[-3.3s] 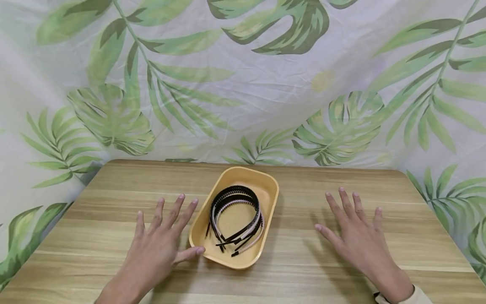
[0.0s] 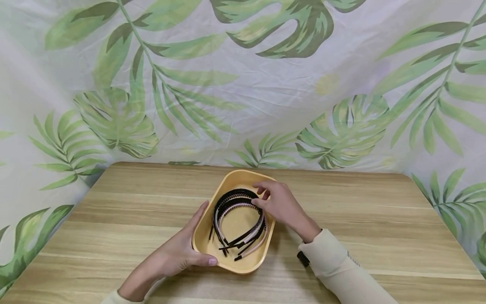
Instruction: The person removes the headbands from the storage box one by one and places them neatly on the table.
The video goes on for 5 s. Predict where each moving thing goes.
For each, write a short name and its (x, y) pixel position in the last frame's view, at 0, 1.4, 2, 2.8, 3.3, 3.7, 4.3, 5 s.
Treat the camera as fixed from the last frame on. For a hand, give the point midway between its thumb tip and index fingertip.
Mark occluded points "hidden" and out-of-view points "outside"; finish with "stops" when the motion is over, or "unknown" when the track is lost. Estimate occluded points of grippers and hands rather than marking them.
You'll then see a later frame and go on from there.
plain black toothed headband: (239, 191) (240, 190) (240, 189) (246, 183) (258, 177) (272, 173) (288, 170) (302, 168)
right hand: (244, 193) (243, 194) (244, 192) (249, 185) (260, 179) (272, 173) (287, 170) (301, 169)

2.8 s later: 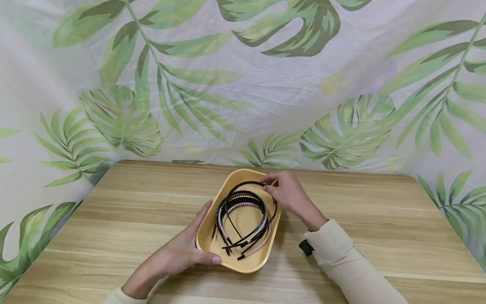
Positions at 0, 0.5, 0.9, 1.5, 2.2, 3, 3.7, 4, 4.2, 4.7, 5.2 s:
plain black toothed headband: (250, 182) (262, 177) (276, 172) (292, 170) (306, 168) (305, 169) (303, 173) stops
right hand: (253, 184) (264, 178) (276, 173) (291, 170) (305, 169) (303, 169) stops

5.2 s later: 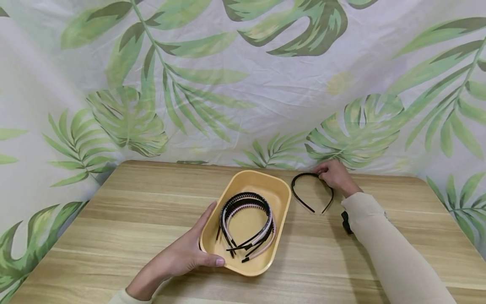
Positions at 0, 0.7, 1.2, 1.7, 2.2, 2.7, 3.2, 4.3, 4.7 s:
right hand: (306, 173) (306, 174) (308, 173) (306, 174) (294, 178) (278, 187) (266, 190) (253, 196) (250, 198)

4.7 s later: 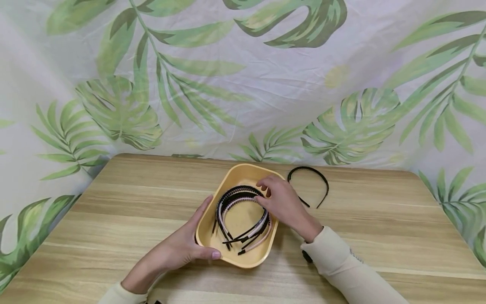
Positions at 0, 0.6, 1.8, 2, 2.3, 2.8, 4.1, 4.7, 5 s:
black headband with bluish patterned sides: (242, 187) (243, 187) (243, 186) (244, 186) (244, 185) (250, 184) (278, 180) (299, 185) (304, 188)
right hand: (246, 192) (247, 194) (248, 190) (248, 190) (250, 189) (253, 187) (281, 183) (301, 188) (306, 192)

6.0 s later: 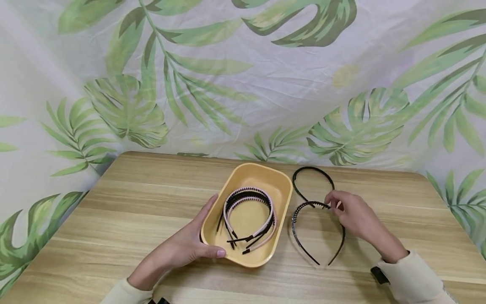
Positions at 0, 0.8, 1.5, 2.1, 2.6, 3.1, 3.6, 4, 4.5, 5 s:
black headband with bluish patterned sides: (314, 203) (315, 211) (315, 212) (315, 212) (315, 212) (295, 224) stops
right hand: (317, 206) (316, 214) (316, 215) (315, 215) (315, 215) (316, 213) (314, 209) (305, 204) (288, 196) (275, 193)

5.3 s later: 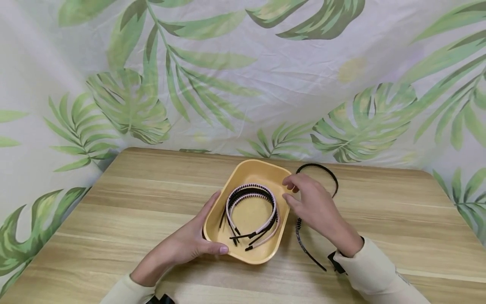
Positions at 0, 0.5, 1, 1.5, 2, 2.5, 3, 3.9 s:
right hand: (274, 190) (267, 190) (264, 189) (262, 188) (259, 188) stops

